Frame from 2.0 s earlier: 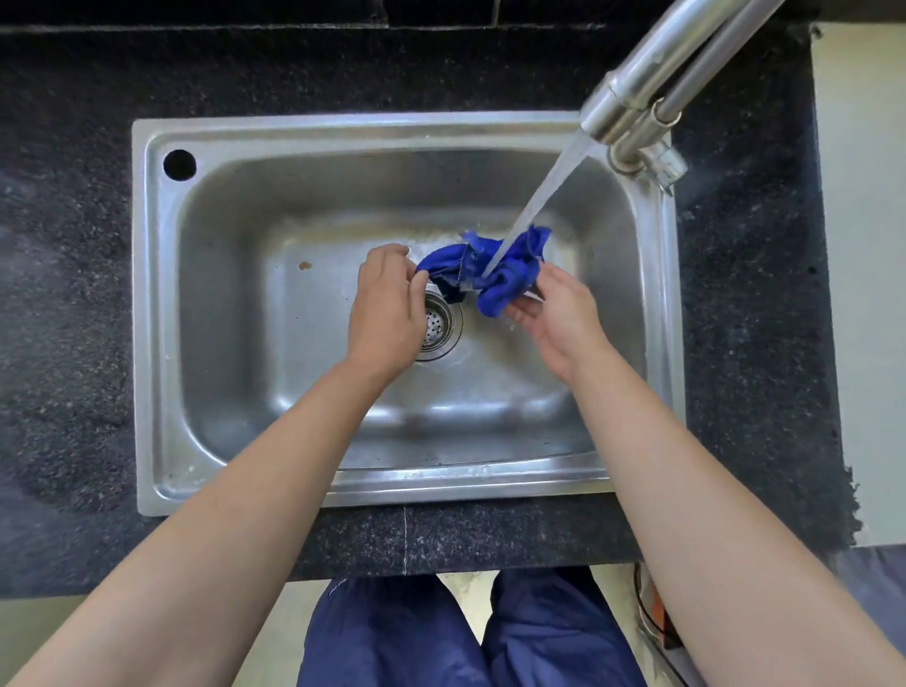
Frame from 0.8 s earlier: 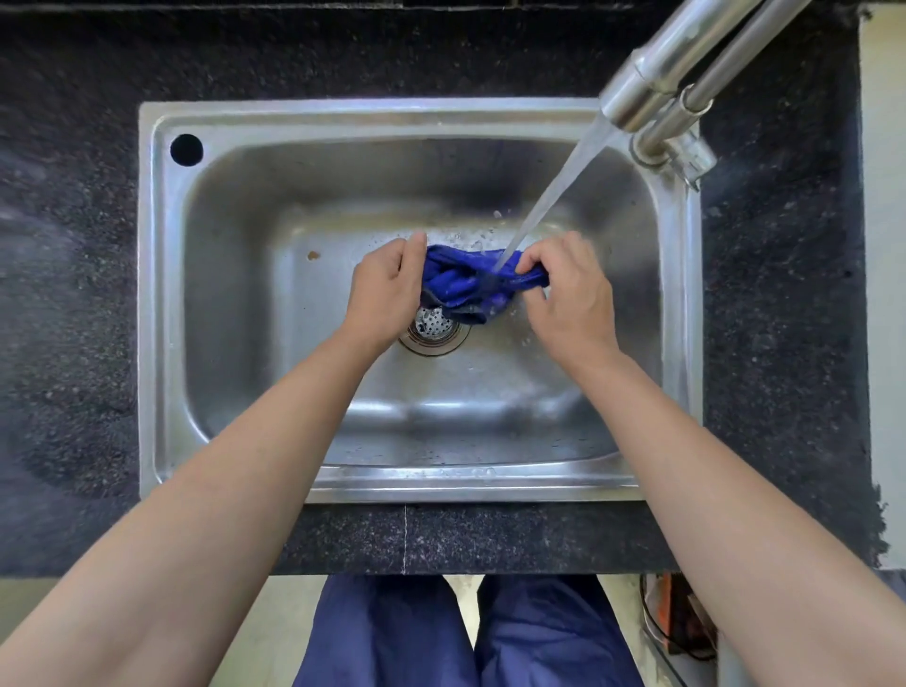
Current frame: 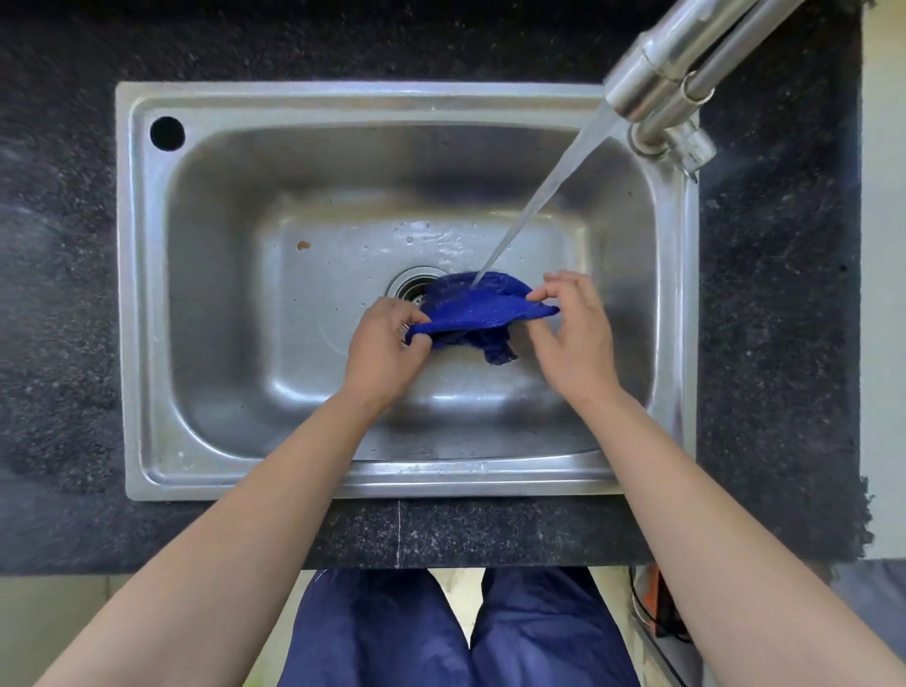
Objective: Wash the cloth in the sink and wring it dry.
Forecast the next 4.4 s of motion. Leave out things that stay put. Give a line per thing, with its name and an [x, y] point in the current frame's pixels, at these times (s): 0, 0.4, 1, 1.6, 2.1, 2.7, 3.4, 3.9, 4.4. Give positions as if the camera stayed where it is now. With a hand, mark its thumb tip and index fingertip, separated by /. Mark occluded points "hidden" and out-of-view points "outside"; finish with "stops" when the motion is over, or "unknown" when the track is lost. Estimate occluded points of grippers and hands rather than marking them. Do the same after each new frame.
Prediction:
blue cloth: [478, 312] [470, 317] [469, 301] [442, 353] [470, 300] [459, 324] [451, 295] [452, 300] [437, 285]
left hand: [420, 336]/[430, 328] [406, 299]/[417, 304] [447, 345]/[431, 330] [447, 384]/[420, 346] [396, 294]/[360, 276] [396, 310]/[391, 319] [389, 343]/[395, 314] [374, 313]/[375, 312] [341, 232]/[349, 230]
right hand: [530, 316]/[527, 301] [529, 276]/[533, 271] [485, 345]/[506, 305] [464, 344]/[475, 310] [531, 330]/[559, 292] [490, 300]/[496, 329] [485, 340]/[482, 296] [515, 342]/[511, 344] [513, 254]/[535, 290]

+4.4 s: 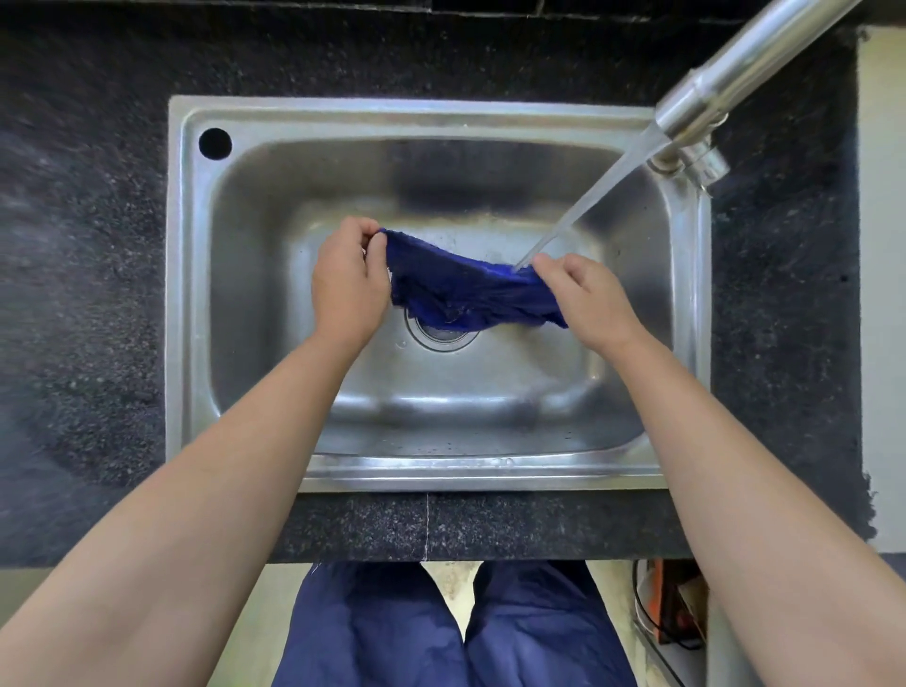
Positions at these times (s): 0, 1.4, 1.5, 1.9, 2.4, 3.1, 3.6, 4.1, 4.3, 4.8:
blue cloth: [464, 289] [471, 345] [472, 346] [460, 343] [468, 306] [473, 295] [473, 296] [474, 303] [470, 326] [480, 306]
left hand: [375, 238]/[380, 237] [418, 361]/[417, 328] [426, 354]/[427, 310] [422, 355]/[409, 293] [424, 313]/[413, 252] [425, 335]/[418, 322] [393, 295]/[405, 279] [430, 285]/[410, 259] [424, 309]/[416, 288] [412, 279]/[404, 269]
right hand: [537, 261]/[557, 295] [547, 358]/[535, 326] [543, 346]/[535, 299] [491, 357]/[511, 293] [521, 303]/[538, 249] [501, 344]/[519, 286] [513, 299]/[508, 288] [494, 308]/[514, 287] [515, 321]/[520, 310] [540, 281]/[539, 281]

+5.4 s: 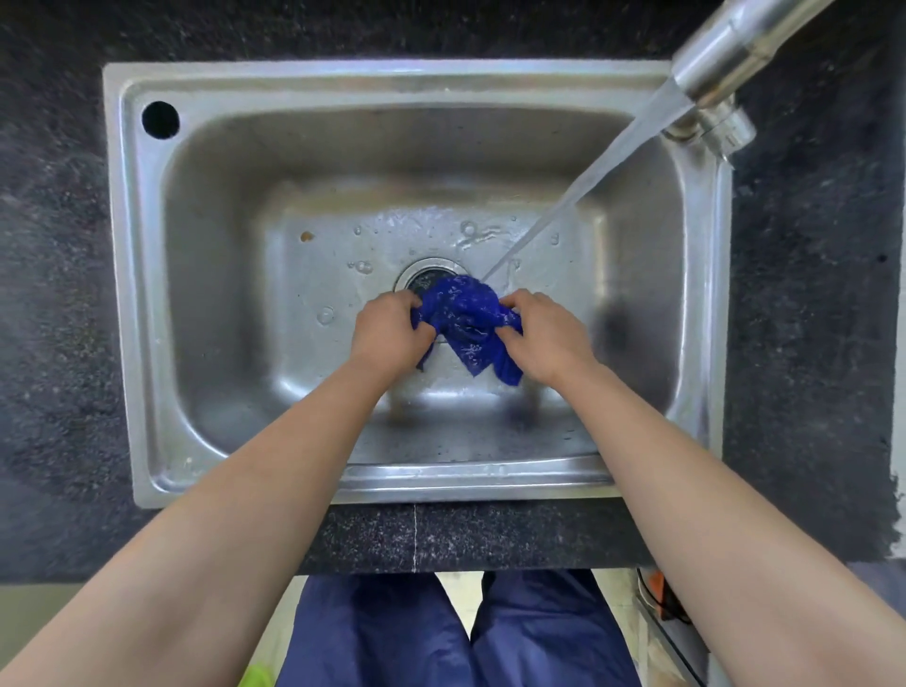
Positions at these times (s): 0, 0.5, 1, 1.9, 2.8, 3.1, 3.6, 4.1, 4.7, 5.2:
blue cloth: [467, 323] [480, 288] [486, 313] [467, 316] [472, 286] [474, 286] [480, 241] [457, 323] [460, 334] [485, 288]
left hand: [423, 321]/[419, 309] [422, 305]/[415, 280] [451, 314]/[440, 304] [441, 326]/[423, 341] [431, 323]/[419, 287] [463, 315]/[455, 301] [361, 209]/[367, 213] [425, 355]/[403, 379] [411, 346]/[412, 340] [427, 320]/[425, 321]
right hand: [504, 323]/[504, 302] [527, 313]/[529, 289] [496, 328]/[519, 301] [494, 347]/[504, 319] [549, 325]/[555, 312] [576, 306]/[574, 309] [630, 198]/[608, 200] [535, 345]/[544, 380] [528, 331]/[519, 318] [559, 308]/[559, 294]

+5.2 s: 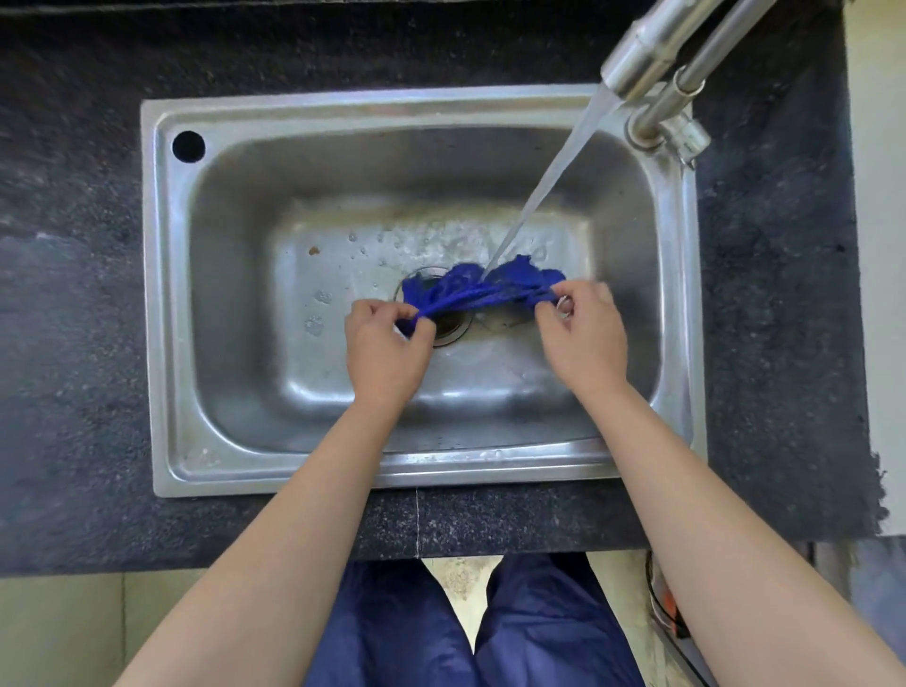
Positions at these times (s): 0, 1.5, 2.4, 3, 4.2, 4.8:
blue cloth: [478, 289] [477, 316] [459, 354] [470, 365] [465, 351] [426, 351]
left hand: [425, 320]/[424, 320] [426, 355]/[426, 327] [400, 351]/[397, 344] [428, 343]/[415, 341] [381, 336]/[393, 336] [352, 273]/[369, 287]
right hand: [548, 305]/[548, 293] [515, 348]/[513, 307] [460, 310]/[444, 311] [472, 347]/[471, 355] [461, 306]/[483, 338] [480, 264]/[484, 311]

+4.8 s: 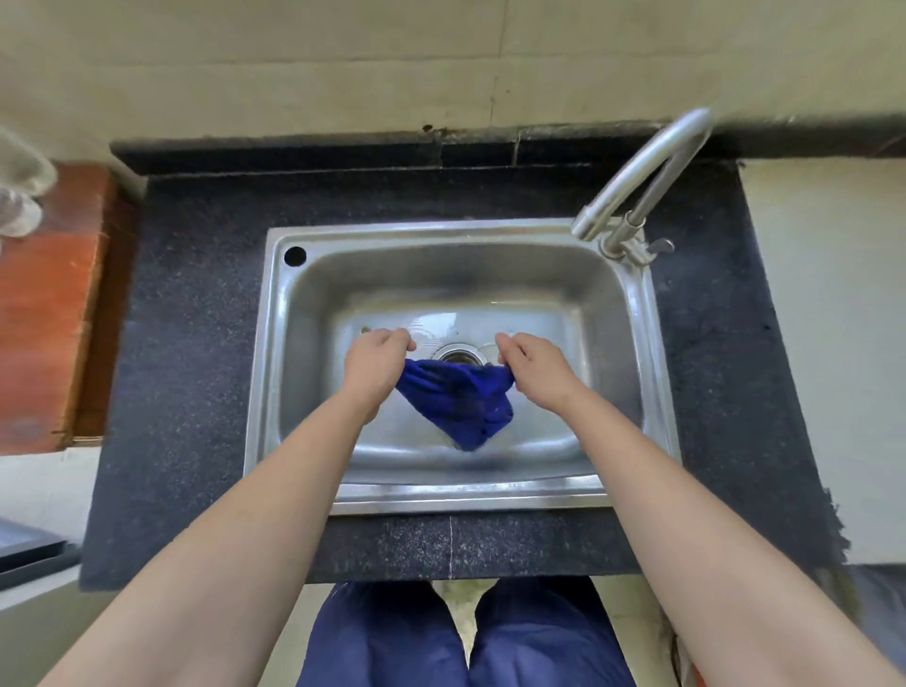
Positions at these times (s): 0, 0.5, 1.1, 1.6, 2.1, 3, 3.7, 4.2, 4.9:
blue cloth: [459, 398] [348, 346] [441, 374] [464, 344] [427, 375] [477, 393] [521, 380] [544, 383] [475, 385]
left hand: [407, 339]/[418, 349] [362, 232]/[328, 281] [357, 325]/[297, 325] [363, 319]/[383, 287] [351, 324]/[354, 304] [464, 445]/[452, 398] [460, 427]/[447, 396] [458, 403]/[468, 385] [462, 351]/[481, 347]
right hand: [499, 334]/[502, 369] [438, 345]/[428, 303] [488, 341]/[469, 341] [559, 304]/[530, 291] [531, 301]/[573, 344] [526, 380]/[510, 372] [598, 352]/[577, 348] [651, 331]/[632, 320] [513, 382]/[523, 336]

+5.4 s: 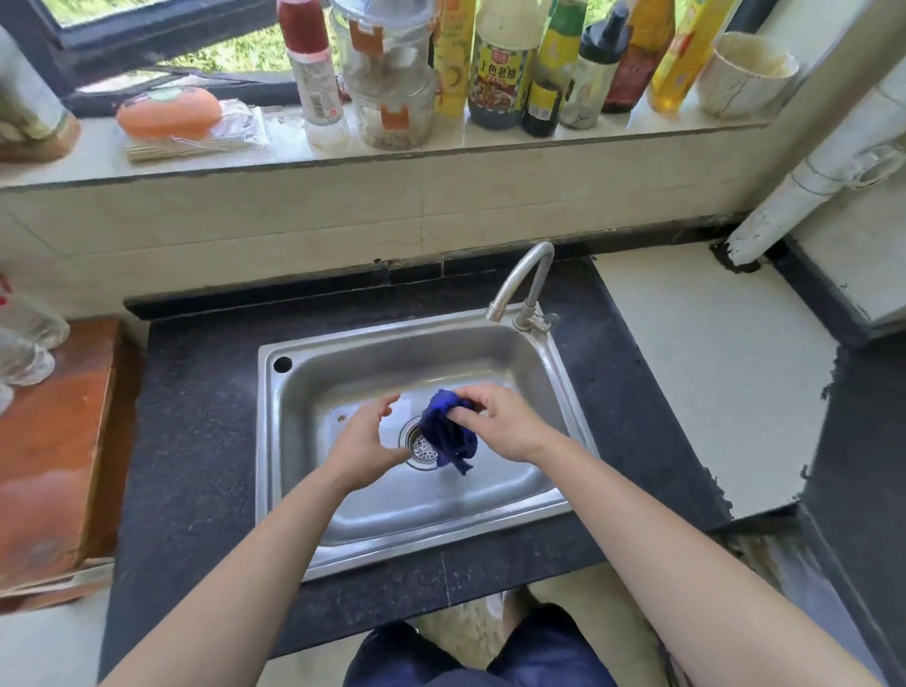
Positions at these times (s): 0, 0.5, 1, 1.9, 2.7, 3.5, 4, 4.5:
blue cloth: [447, 428] [495, 384] [476, 491] [462, 468] [454, 460] [433, 431] [420, 367] [413, 399]
left hand: [410, 454]/[396, 401] [447, 437]/[445, 447] [408, 511]/[413, 524] [439, 510]/[409, 476] [440, 474]/[447, 473] [435, 425]/[441, 428] [418, 389]/[414, 354] [401, 405]/[405, 377]
right hand: [455, 411]/[445, 415] [535, 357]/[519, 353] [537, 461]/[533, 467] [522, 470]/[480, 436] [460, 450]/[458, 449] [455, 432]/[437, 392] [429, 352]/[431, 344] [426, 365]/[437, 384]

